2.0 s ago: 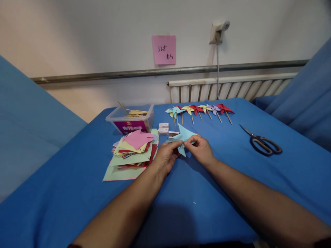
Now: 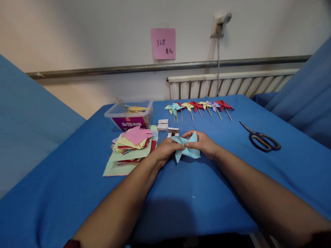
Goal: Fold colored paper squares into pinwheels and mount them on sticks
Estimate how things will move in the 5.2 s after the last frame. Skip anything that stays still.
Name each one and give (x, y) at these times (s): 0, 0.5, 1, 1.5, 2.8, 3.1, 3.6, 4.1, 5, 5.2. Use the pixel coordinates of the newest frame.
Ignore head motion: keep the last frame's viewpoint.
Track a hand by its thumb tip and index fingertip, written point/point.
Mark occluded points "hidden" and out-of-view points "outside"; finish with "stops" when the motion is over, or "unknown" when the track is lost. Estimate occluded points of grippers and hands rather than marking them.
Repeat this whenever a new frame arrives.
light blue paper pinwheel: (185, 146) (185, 143) (186, 139) (186, 139) (179, 135) (180, 136) (181, 136) (182, 136) (184, 142) (184, 144)
left hand: (187, 149)/(186, 146) (185, 145)/(184, 145) (187, 141)/(185, 138) (187, 140)/(184, 137) (180, 136)/(178, 133) (183, 138)/(181, 135) (183, 138)/(181, 136) (183, 139)/(182, 136) (185, 145)/(184, 142) (185, 146)/(184, 143)
right hand: (184, 146)/(184, 138) (183, 142)/(185, 138) (186, 136)/(191, 132) (185, 136)/(190, 132) (184, 139)/(184, 141) (186, 137)/(187, 141) (185, 137)/(186, 141) (185, 137)/(186, 141) (185, 141)/(185, 134) (184, 143)/(185, 135)

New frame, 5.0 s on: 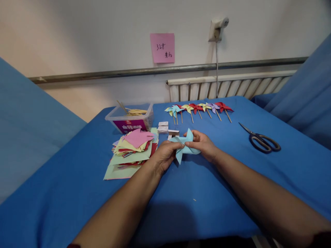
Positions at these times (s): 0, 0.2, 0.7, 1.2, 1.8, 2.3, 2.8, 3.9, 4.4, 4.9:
light blue paper pinwheel: (185, 145) (184, 146) (184, 140) (184, 140) (184, 141) (186, 143) (194, 152) (166, 130) (169, 131) (170, 132)
left hand: (185, 147)/(185, 144) (185, 148)/(185, 146) (186, 142)/(183, 141) (186, 142)/(182, 142) (184, 142)/(180, 142) (187, 144)/(183, 144) (192, 150)/(187, 151) (166, 130)/(163, 131) (168, 132)/(165, 132) (169, 133)/(166, 133)
right hand: (185, 144)/(185, 136) (185, 146)/(185, 137) (184, 140)/(188, 135) (184, 141)/(188, 135) (186, 138)/(187, 137) (185, 142)/(187, 137) (196, 129)/(192, 134) (169, 137)/(172, 135) (171, 137)/(171, 136) (172, 137)/(172, 134)

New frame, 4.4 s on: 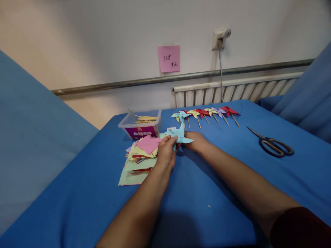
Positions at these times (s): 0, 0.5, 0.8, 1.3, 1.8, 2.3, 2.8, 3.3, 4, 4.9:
light blue paper pinwheel: (179, 136) (181, 136) (181, 136) (182, 136) (182, 136) (182, 137) (182, 137) (182, 137) (187, 138) (187, 139)
left hand: (179, 136)/(175, 137) (180, 137)/(177, 138) (181, 137)/(177, 137) (181, 137)/(177, 138) (181, 137)/(177, 138) (182, 137)/(178, 138) (181, 137)/(177, 138) (182, 138)/(178, 138) (186, 138)/(182, 140) (187, 139)/(182, 141)
right hand: (181, 141)/(180, 140) (182, 141)/(181, 138) (183, 141)/(182, 140) (180, 142)/(179, 142) (182, 142)/(178, 139) (184, 144)/(182, 143) (185, 144)/(180, 141) (184, 139)/(184, 139) (204, 145)/(203, 148) (201, 149)/(202, 151)

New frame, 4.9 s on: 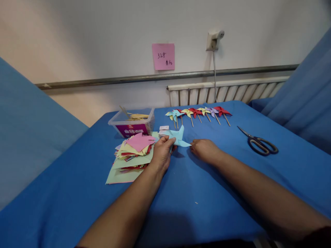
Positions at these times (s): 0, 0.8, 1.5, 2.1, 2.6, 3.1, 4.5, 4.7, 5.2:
light blue paper pinwheel: (177, 138) (179, 138) (181, 139) (182, 138) (182, 139) (181, 138) (181, 138) (183, 138) (184, 140)
small metal pin: hidden hidden (191, 142) (184, 142) stops
left hand: (177, 138)/(173, 140) (178, 139)/(175, 141) (180, 140)/(176, 142) (183, 141)/(178, 141) (184, 142)/(180, 142) stops
right hand: (192, 148)/(193, 150) (193, 150)/(194, 150) (191, 142)/(194, 143) (184, 143)/(186, 144) (186, 142)/(187, 143) (185, 143)/(186, 144) (184, 142)/(188, 135) (184, 142)/(187, 132) (184, 142)/(184, 141)

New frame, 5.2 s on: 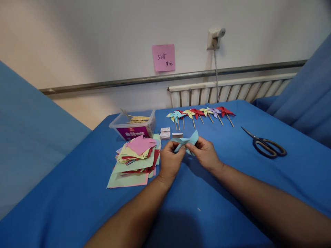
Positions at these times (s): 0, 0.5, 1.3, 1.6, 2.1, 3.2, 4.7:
light blue paper pinwheel: (186, 143) (186, 143) (187, 143) (187, 143) (186, 143) (191, 138) (187, 145)
right hand: (186, 145)/(186, 143) (186, 146)/(186, 144) (187, 144)/(187, 143) (186, 145)/(187, 143) (186, 145)/(186, 142) (191, 141)/(193, 144) (187, 142)/(190, 145)

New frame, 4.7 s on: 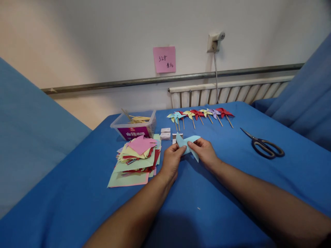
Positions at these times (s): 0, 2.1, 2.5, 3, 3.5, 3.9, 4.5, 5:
light blue paper pinwheel: (187, 145) hidden (184, 146) (180, 141) (180, 142) (179, 142) (182, 143) (183, 142)
thin wooden stick: hidden hidden (181, 128) (192, 153) (180, 162) (184, 158) (190, 159) (190, 159)
right hand: (188, 142)/(190, 145) (135, 116)/(134, 115) (182, 120)/(181, 122) (191, 156)/(185, 155) (179, 164)/(182, 163) (185, 160)/(181, 157) (185, 152)/(186, 155) (185, 151)/(185, 156)

